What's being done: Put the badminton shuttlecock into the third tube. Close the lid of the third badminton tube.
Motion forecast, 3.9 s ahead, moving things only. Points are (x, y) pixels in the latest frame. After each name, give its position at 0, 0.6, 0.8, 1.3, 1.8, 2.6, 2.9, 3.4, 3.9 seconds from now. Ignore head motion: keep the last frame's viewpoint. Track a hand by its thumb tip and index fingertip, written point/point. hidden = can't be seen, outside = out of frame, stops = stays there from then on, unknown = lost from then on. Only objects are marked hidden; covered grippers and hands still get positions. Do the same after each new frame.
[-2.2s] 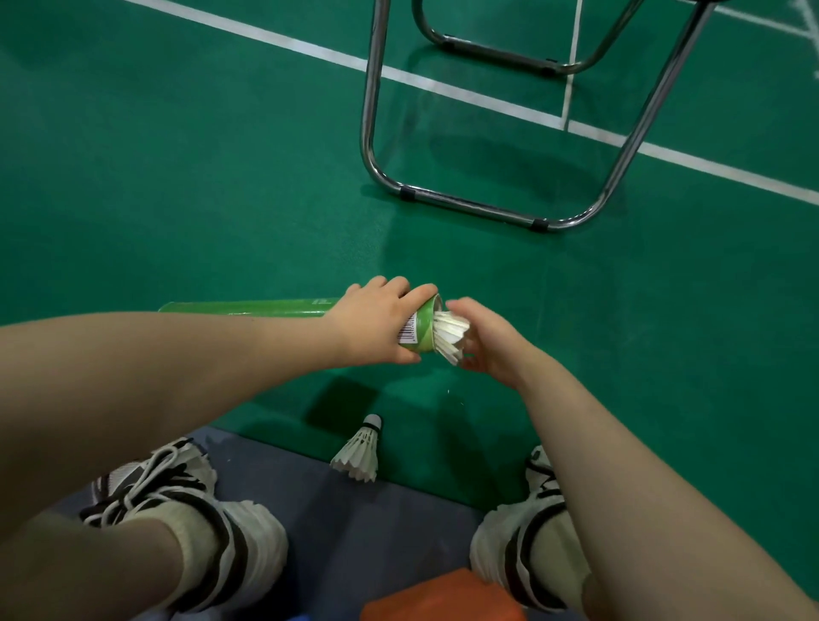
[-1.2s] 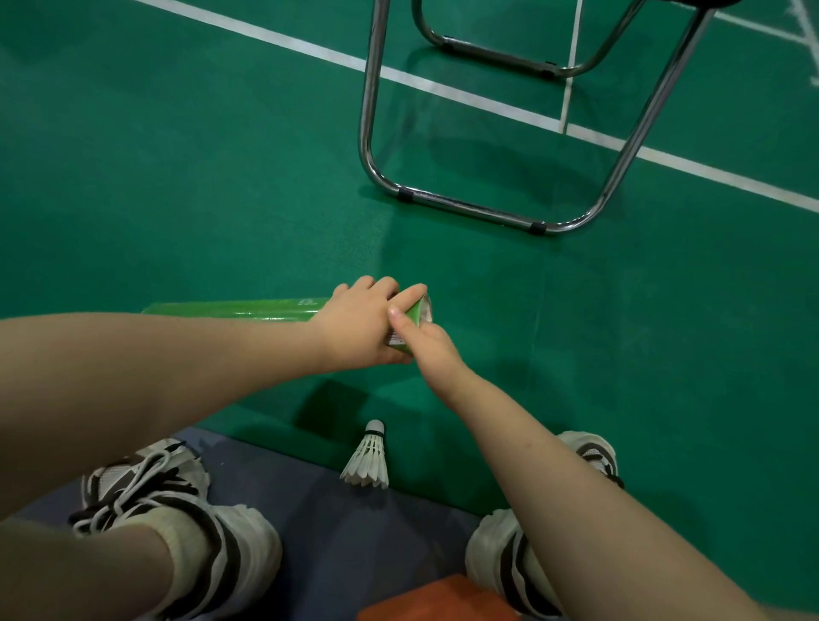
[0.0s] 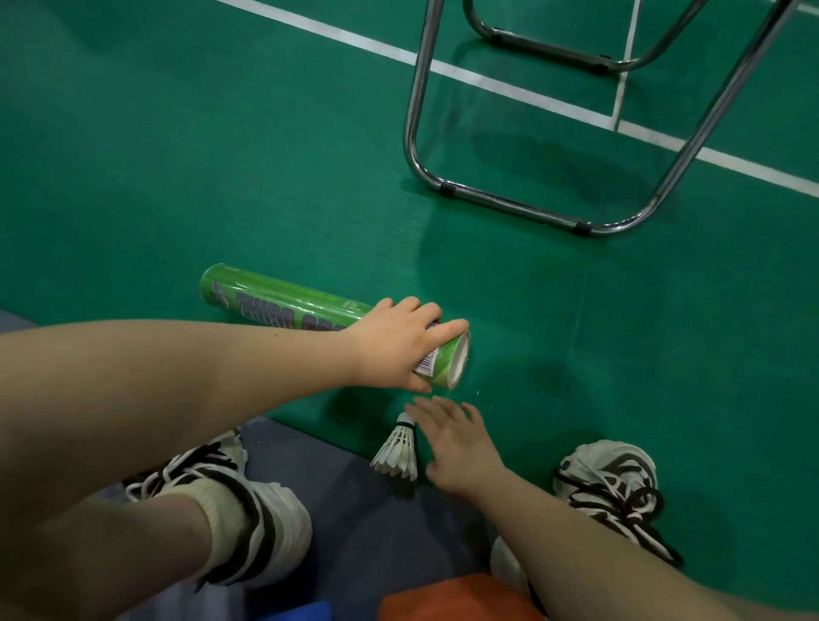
green and grey shuttlecock tube: (335, 319) (334, 313) (334, 310) (336, 284) (341, 264) (492, 119) (477, 125) (504, 58) (504, 27)
white feather shuttlecock: (399, 448) (398, 431) (390, 434) (520, 303) (473, 249) hidden hidden hidden hidden
left hand: (438, 382)/(469, 308) (437, 369)/(464, 292) (438, 367)/(464, 288) (447, 327)/(461, 249) (454, 294)/(454, 214) (516, 173)/(481, 110) (497, 27)/(538, 41) outside (532, 12)/outside
right hand: (430, 453)/(408, 396) (384, 461)/(365, 453) (397, 436)/(380, 403) (537, 291)/(523, 284) (482, 244)/(462, 257) (426, 96)/(458, 96) outside/(495, 50) outside/(505, 33) outside

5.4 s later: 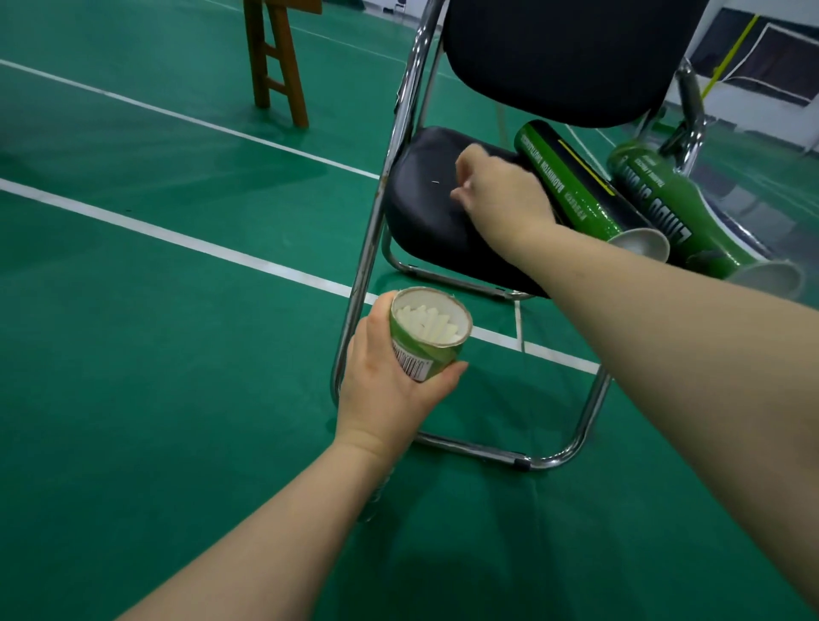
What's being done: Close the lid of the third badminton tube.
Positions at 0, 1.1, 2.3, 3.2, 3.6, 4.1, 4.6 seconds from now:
green and grey shuttlecock tube: (413, 371) (396, 416) (349, 434) (651, 88) (679, 202) (643, 216) (643, 216)
white round tube lid: (468, 186) (412, 332) (362, 397) (656, 275) (708, 287) (660, 292) (660, 292)
left hand: (466, 365)/(397, 292) (389, 268)/(411, 285) (356, 358)/(365, 370) (677, 259)/(714, 167) (730, 270)/(744, 210) (667, 271)/(661, 197) (642, 229)/(635, 204)
right hand: (456, 178)/(463, 168) (385, 292)/(387, 298) (302, 443)/(315, 410) (661, 277)/(721, 139) (718, 287)/(718, 212) (697, 275)/(741, 223) (728, 228)/(705, 218)

